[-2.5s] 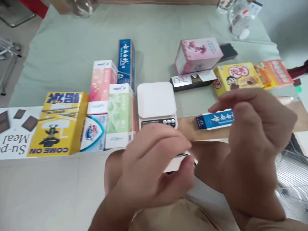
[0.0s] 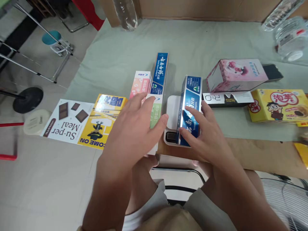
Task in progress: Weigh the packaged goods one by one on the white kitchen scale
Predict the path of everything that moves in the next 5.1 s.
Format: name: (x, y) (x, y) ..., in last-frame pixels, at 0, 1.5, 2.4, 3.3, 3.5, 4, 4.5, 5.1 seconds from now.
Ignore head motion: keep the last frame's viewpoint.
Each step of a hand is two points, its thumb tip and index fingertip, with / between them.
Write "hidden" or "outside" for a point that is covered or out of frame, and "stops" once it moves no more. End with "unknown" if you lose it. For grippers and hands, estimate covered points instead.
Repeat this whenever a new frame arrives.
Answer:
blue Yunnan Baiyao toothpaste box: (190, 110) (158, 66) (158, 68) stops
silver and black R&O box: (229, 99) (229, 99) (229, 99) (229, 99) (229, 99) (230, 106) (254, 113) (193, 114)
left hand: (163, 117)/(156, 101) (153, 124)/(151, 106) (155, 124)/(151, 106) (194, 149)/(197, 131) (240, 142)/(244, 132) (216, 120)/(211, 104) (228, 128)/(236, 115) (190, 136)/(183, 114)
right hand: (178, 127)/(183, 109) (152, 77)/(153, 63) (155, 79)/(154, 66) (230, 118)/(224, 109) (228, 117)/(224, 98) (223, 117)/(220, 99) (240, 119)/(234, 107) (200, 118)/(190, 105)

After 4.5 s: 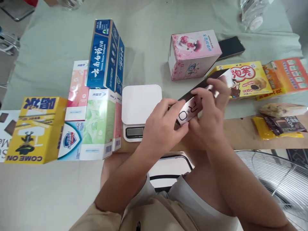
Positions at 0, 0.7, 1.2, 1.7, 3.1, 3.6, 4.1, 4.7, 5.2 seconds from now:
silver and black R&O box: (202, 98) (143, 108) (146, 106) outside (106, 85) (69, 84) stops
clear-wrapped pastry snack: (284, 109) (284, 109) hidden hidden hidden hidden hidden (289, 104) (286, 94)
left hand: (179, 118)/(184, 102) (142, 133)/(125, 111) (139, 128)/(130, 111) (13, 133)/outside (37, 130)/(38, 119) unknown
right hand: (193, 106)/(186, 93) (155, 111)/(135, 99) (158, 114)/(147, 95) unknown

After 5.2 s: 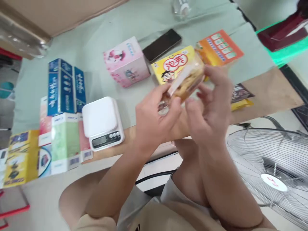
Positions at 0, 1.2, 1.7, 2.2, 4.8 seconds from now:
clear-wrapped pastry snack: (185, 80) (89, 126) (92, 124) hidden (42, 121)
brown cocoa snack packet: (240, 94) hidden hidden hidden (198, 93)
left hand: (178, 98)/(175, 88) (83, 142)/(78, 130) (76, 167)/(71, 147) outside (190, 110)/(179, 95)
right hand: (189, 104)/(200, 68) (98, 137)/(95, 120) (97, 135)/(93, 127) unknown

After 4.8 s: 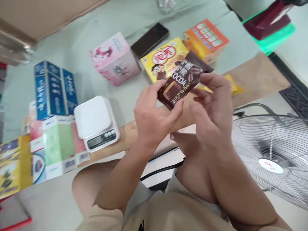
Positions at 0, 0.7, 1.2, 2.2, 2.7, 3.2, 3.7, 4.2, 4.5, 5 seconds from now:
brown cocoa snack packet: (184, 80) (79, 133) (98, 127) (33, 126) (25, 129) stops
small yellow soap packet: (230, 85) (230, 85) (230, 85) (230, 85) (230, 85) (230, 85) (215, 94) (152, 115) (96, 120) (94, 122)
left hand: (180, 99)/(167, 85) (57, 146)/(61, 138) outside outside outside (159, 147)/(165, 136) (191, 124)/(187, 106) (116, 156)/(127, 150) (74, 172)/(69, 186) (70, 177)/(61, 194)
right hand: (189, 108)/(193, 78) (99, 132)/(90, 116) (100, 137)/(92, 119) (35, 130)/(30, 117) unknown

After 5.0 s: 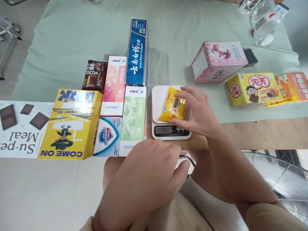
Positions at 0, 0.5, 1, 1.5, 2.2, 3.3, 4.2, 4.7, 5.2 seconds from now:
small yellow soap packet: (174, 105) (174, 111) (171, 93) (41, 69) (89, 88) hidden hidden hidden hidden
yellow cream puff box: (254, 89) (254, 89) (254, 89) (254, 89) (254, 89) (254, 89) (245, 94) (225, 98) (179, 100)
left hand: (182, 158)/(169, 173) (160, 187)/(147, 203) (55, 149)/(57, 167) (29, 135)/(39, 139) (41, 134)/(42, 151) (199, 160)/(202, 158) (239, 99)/(236, 92) (239, 118)/(216, 91) (185, 118)/(160, 94)
right hand: (168, 120)/(170, 98) (169, 123)/(170, 102) (167, 104)/(170, 86) (63, 85)/(43, 68) (90, 91)/(89, 89) (245, 112)/(242, 111) (269, 110)/(274, 102) (243, 130)/(247, 107) (204, 113)/(207, 99)

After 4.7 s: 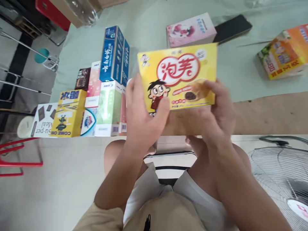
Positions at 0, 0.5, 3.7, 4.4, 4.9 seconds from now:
yellow cream puff box: (178, 78) (140, 89) hidden (64, 84) (64, 84)
orange soap pack: (286, 53) (286, 53) (299, 47) (152, 81) (140, 89)
left hand: (173, 94)/(152, 73) (132, 102)/(113, 85) (293, 31)/(296, 31) unknown
right hand: (198, 109)/(201, 84) (164, 98)/(169, 83) (284, 74)/outside (169, 100)/(172, 76) (148, 105)/(154, 81)

